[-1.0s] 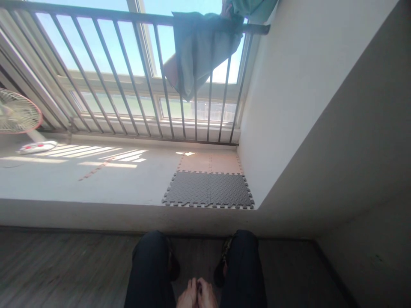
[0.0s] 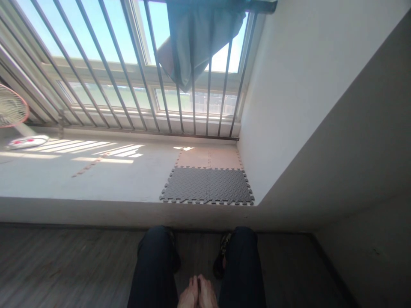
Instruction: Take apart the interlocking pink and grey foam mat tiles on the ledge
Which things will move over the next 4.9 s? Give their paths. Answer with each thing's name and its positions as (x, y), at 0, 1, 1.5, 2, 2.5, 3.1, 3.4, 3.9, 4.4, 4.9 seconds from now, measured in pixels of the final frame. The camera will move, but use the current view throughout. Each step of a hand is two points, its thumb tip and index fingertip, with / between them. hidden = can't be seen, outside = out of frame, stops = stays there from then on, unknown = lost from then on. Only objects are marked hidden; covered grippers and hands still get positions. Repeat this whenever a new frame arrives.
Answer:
pink foam mat tile: (193, 157) (193, 157) (193, 157) (193, 157) (193, 157) (192, 154) (192, 152) (193, 150) (191, 149) (189, 148)
left hand: (200, 300)/(197, 276) (204, 297)/(203, 275) (192, 208)/(195, 207) (176, 163)/(172, 160) unknown

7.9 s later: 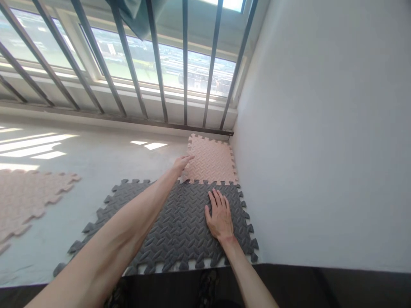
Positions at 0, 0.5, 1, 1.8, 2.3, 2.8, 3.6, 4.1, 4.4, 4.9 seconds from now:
pink foam mat tile: (211, 160) (214, 155) (215, 155) (215, 159) (192, 130) (139, 269) outside outside outside outside
left hand: (196, 155)/(189, 159) (202, 153)/(197, 150) (204, 148)/(197, 144) (196, 152)/(191, 151) (160, 131)/(160, 132) (86, 244)/(104, 231) outside outside unknown
right hand: (207, 207)/(208, 192) (204, 207)/(206, 192) (204, 207)/(205, 192) (214, 198)/(226, 188) (214, 199)/(225, 188) (191, 227)/(182, 232) outside/(105, 271) unknown

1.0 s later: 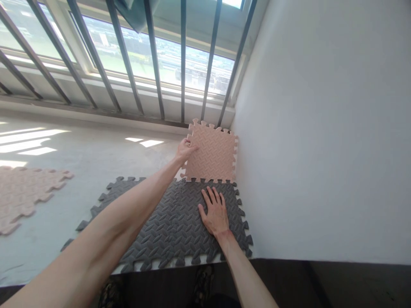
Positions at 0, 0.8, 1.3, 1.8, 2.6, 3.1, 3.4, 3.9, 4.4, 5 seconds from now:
pink foam mat tile: (212, 153) (212, 157) (191, 128) (141, 259) outside outside outside outside stops
grey foam mat tile: (122, 221) (122, 221) (122, 221) (122, 221) (122, 221) (122, 221) (122, 221) (122, 221) (103, 237) (117, 224)
left hand: (201, 146)/(194, 142) (193, 150)/(188, 148) (157, 128)/(157, 129) (81, 242)/(99, 229) outside outside unknown
right hand: (200, 205)/(202, 190) (211, 196)/(223, 186) (211, 197)/(222, 186) (188, 225)/(179, 230) outside/(100, 269) unknown

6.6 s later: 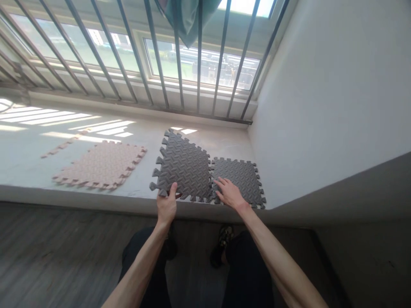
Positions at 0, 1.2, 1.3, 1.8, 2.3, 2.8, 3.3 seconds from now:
grey foam mat tile: (184, 168) (115, 164) (93, 156) (91, 162) (96, 165) (101, 167) (101, 167)
left hand: (177, 183)/(173, 181) (106, 196)/(99, 192) (91, 184)/(81, 182) (97, 179)/(87, 178) unknown
right hand: (216, 191)/(213, 181) (155, 195)/(160, 188) (160, 201)/(162, 195) (196, 251)/(198, 247) (208, 241)/(205, 238) (257, 212)/(260, 203) (265, 212)/(268, 208)

